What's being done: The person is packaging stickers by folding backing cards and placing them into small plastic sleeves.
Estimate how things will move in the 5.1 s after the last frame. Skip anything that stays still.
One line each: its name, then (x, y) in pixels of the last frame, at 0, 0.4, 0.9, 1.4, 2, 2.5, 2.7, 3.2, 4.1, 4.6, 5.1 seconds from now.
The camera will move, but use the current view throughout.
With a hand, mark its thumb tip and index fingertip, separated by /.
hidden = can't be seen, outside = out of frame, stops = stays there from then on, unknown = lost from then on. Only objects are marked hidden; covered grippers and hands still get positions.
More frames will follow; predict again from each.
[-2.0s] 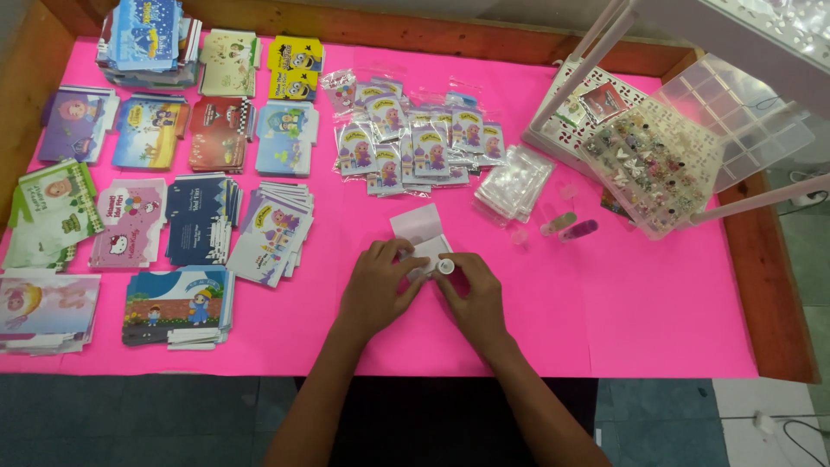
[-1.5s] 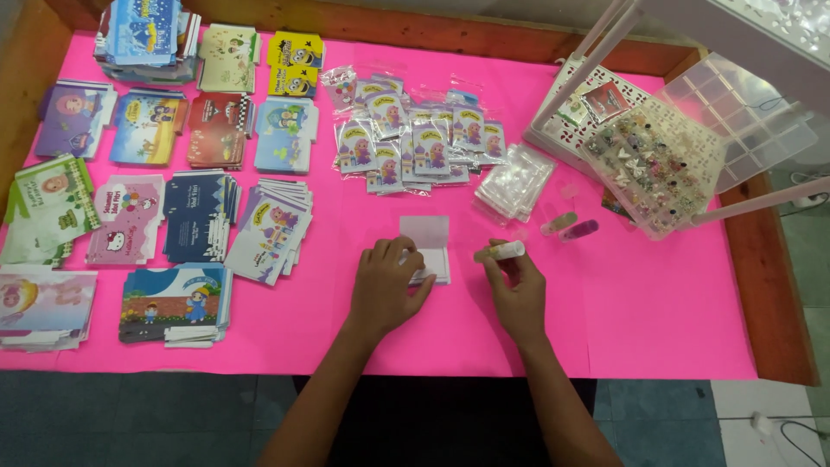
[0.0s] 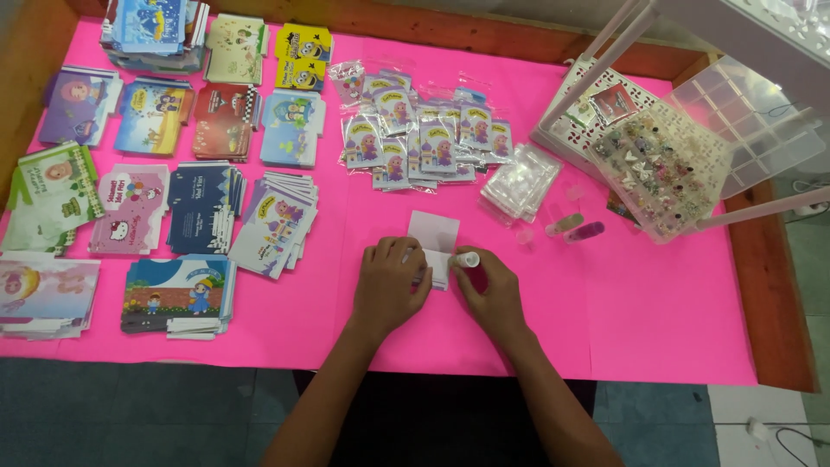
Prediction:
glue stick: (466, 259) (511, 265) (604, 282) (592, 277) stops
left hand: (427, 270)/(419, 270) (428, 268)/(418, 270) (427, 269)/(418, 270) (421, 270)/(419, 270) (420, 271)/(421, 266) (414, 272)/(405, 265) (404, 269)/(399, 272) (409, 255)/(401, 240) (406, 252)/(410, 244) (420, 252)/(428, 233) (425, 264)/(432, 235)
right hand: (452, 268)/(456, 251) (500, 282)/(514, 266) (592, 287)/(605, 278) (572, 279)/(592, 274) (516, 266)/(523, 246) (449, 259)/(444, 251) (438, 278)/(438, 262) (435, 280)/(429, 264) (430, 276)/(425, 258) (431, 278)/(429, 256) (428, 304)/(433, 263)

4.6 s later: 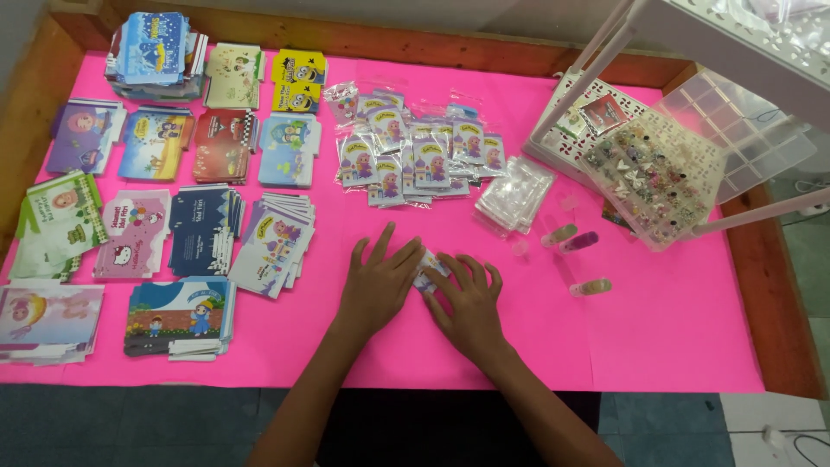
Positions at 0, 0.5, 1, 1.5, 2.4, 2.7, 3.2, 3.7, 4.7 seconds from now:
small folding cartoon backing card: (428, 271) (426, 273) (426, 276) (424, 264) (432, 297) (437, 288) (444, 277) (443, 273) (433, 293)
small clear plastic sleeve: hidden hidden hidden hidden hidden hidden (488, 211) (473, 202) (437, 263)
left hand: (414, 268)/(421, 249) (419, 280)/(426, 251) (417, 287)/(422, 250) (419, 273)/(412, 271) (474, 217)/(481, 209) (483, 213)/(486, 214) (486, 219)/(483, 218) (475, 213)/(471, 206) (426, 262)/(436, 263)
right hand: (426, 294)/(424, 272) (424, 320)/(428, 279) (441, 289)/(437, 268) (442, 272)/(446, 268) (428, 281)/(434, 272) (441, 276)/(445, 271) (454, 273)/(457, 263) (454, 272)/(457, 266) (441, 287)/(438, 283)

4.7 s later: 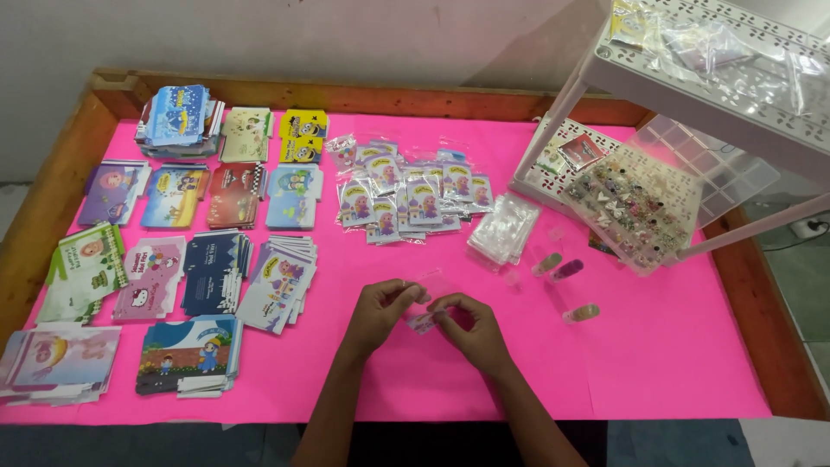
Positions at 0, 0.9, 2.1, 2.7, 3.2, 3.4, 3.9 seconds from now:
small folding cartoon backing card: (425, 319) (439, 261) (439, 267) (433, 278) (421, 299) (420, 308) (421, 314)
small clear plastic sleeve: (428, 291) (420, 312) stops
left hand: (417, 289)/(427, 290) (430, 301)/(428, 297) (425, 291)/(425, 286) (423, 292)/(424, 288) (419, 287)/(424, 287) stops
right hand: (433, 313)/(430, 310) (445, 265)/(452, 259) (450, 270)/(458, 264) (445, 262)/(441, 252) (426, 286)/(428, 275) (422, 294)/(426, 283) (420, 298)/(420, 288)

